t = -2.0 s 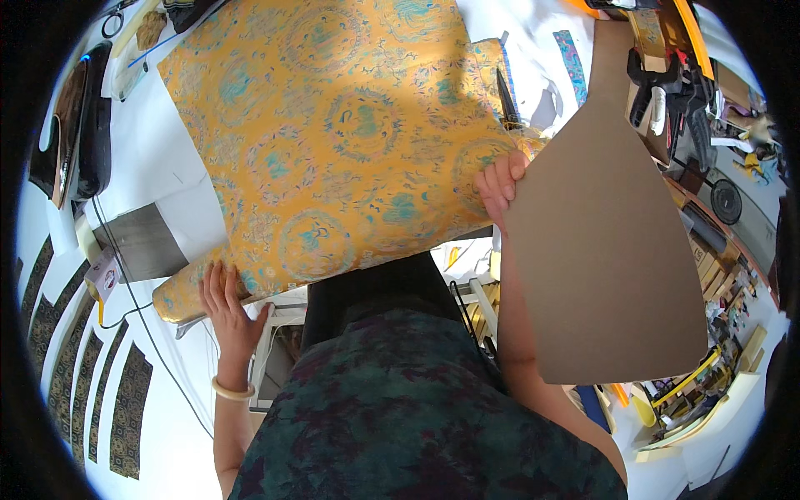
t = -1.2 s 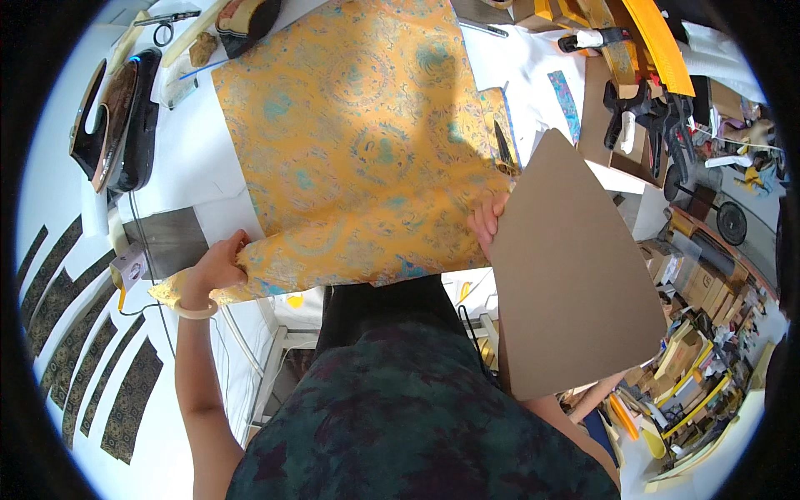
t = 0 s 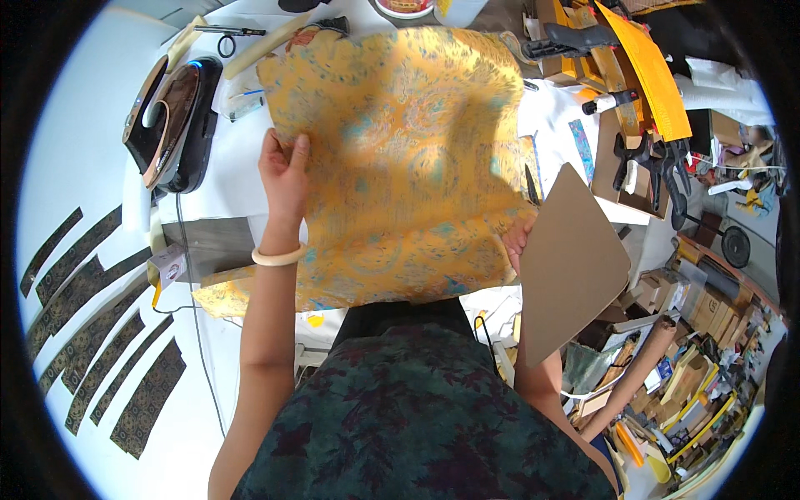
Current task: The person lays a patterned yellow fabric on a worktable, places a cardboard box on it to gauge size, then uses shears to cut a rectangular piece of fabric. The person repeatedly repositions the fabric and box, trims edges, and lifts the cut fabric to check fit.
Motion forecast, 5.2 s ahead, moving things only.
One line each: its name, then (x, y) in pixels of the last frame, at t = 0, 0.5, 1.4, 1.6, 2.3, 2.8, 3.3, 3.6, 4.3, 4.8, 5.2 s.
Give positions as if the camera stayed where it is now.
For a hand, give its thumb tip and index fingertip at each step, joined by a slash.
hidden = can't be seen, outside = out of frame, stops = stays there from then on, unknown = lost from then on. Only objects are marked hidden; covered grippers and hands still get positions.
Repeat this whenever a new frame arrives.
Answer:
yellow patterned fabric roll: (394, 177) (375, 161) (388, 173) (392, 171) (398, 169) (396, 174) (397, 173) (400, 167) (393, 178) (396, 180) (395, 184)
flat brown cardboard piece: (571, 262) (540, 188) (580, 164) (602, 208) (606, 245) (605, 245) (607, 242) (604, 247) (599, 227) (600, 208) (607, 208)
left hand: (307, 134)/(301, 133) (277, 86)/(271, 87) (331, 215)/(311, 175) (329, 215)/(313, 176) (428, 191)/(412, 143) (429, 197)/(413, 148) (419, 215)/(399, 173) (419, 222)/(400, 183) (372, 274)/(360, 251) stops
right hand: (540, 226)/(528, 232) (528, 219)/(520, 213) (547, 194)/(545, 185) (553, 197)/(544, 197) (545, 201)/(544, 211) (544, 200)/(544, 212) (544, 202)/(542, 211) (543, 202)/(537, 209) (544, 196)/(540, 201) stops

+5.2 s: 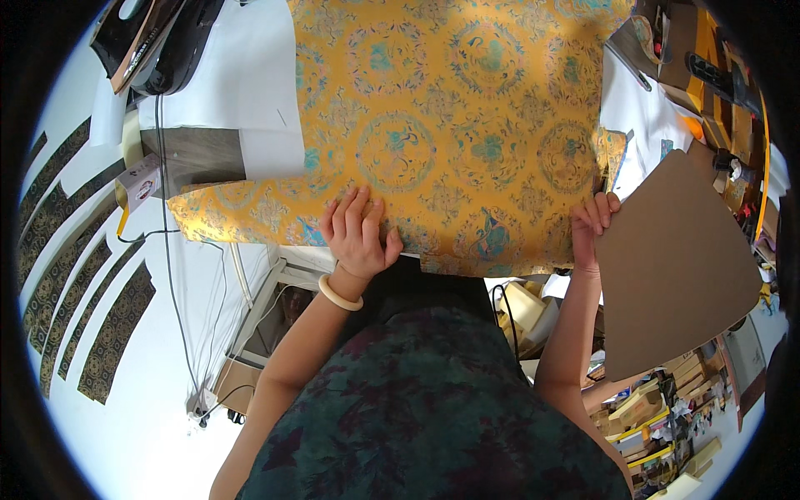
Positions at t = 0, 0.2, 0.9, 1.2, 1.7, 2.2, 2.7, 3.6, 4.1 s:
yellow patterned fabric roll: (448, 125) (450, 124) (451, 119) (455, 114) (461, 121) (460, 115) (463, 105) (453, 113) (452, 112)
flat brown cardboard piece: (676, 260) (676, 258) (668, 264) (658, 286) (653, 293) (633, 289) (620, 301) (620, 281) (625, 259)
left hand: (392, 226)/(378, 200) (394, 226)/(379, 197) (390, 226)/(379, 191) (390, 225)/(375, 189) (349, 232)/(378, 192) (356, 233)/(377, 179) (390, 248)/(408, 176) (409, 250)/(407, 179) (411, 250)/(408, 179)
right hand: (620, 207)/(615, 210) (620, 204)/(617, 210) (615, 206)/(612, 214) (615, 208)/(610, 215) (615, 210)/(609, 217) (605, 221)/(594, 225) (601, 233)/(589, 236) (602, 229)/(593, 230) (606, 224)/(596, 226)

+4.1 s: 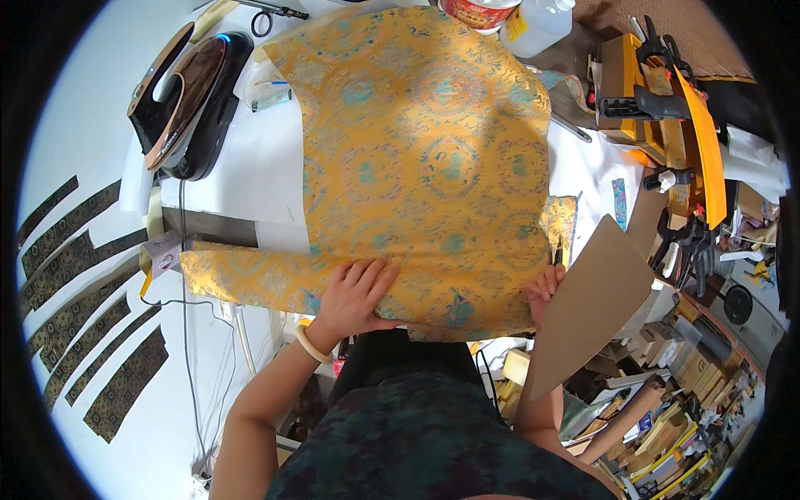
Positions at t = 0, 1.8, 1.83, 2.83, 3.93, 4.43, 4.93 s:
flat brown cardboard piece: (592, 300) (450, 292) (448, 292) (447, 293) (440, 296) stops
left hand: (404, 323)/(396, 265) (394, 318)/(411, 269) (393, 318)/(411, 269) (388, 312)/(407, 269) stops
right hand: (569, 275)/(561, 279) (488, 259)/(493, 250) (480, 252)/(485, 239) (547, 123)/(570, 106) (458, 234)/(456, 204) (469, 226)/(478, 192) (510, 216)/(532, 187)

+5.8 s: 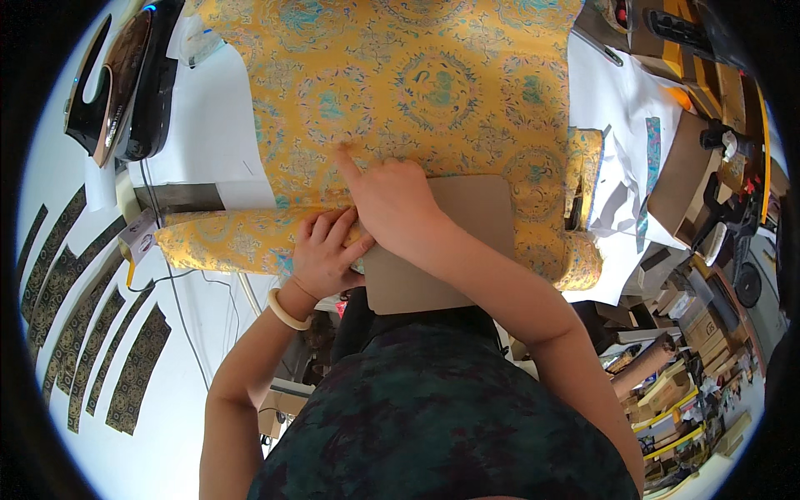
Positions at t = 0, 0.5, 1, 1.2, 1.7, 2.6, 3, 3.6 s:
left hand: (370, 269)/(376, 230) (373, 268)/(387, 217) (372, 264)/(386, 217) (370, 263)/(386, 218) (371, 269)/(388, 219) (368, 274)/(393, 220) (374, 268)/(389, 218) (369, 263)/(384, 218)
right hand: (370, 201)/(348, 147) (445, 173)/(445, 117) (431, 191)/(440, 124) (427, 189)/(440, 123) (428, 187)/(441, 123) (431, 179)/(447, 118) (422, 183)/(442, 118) (417, 178)/(438, 118)

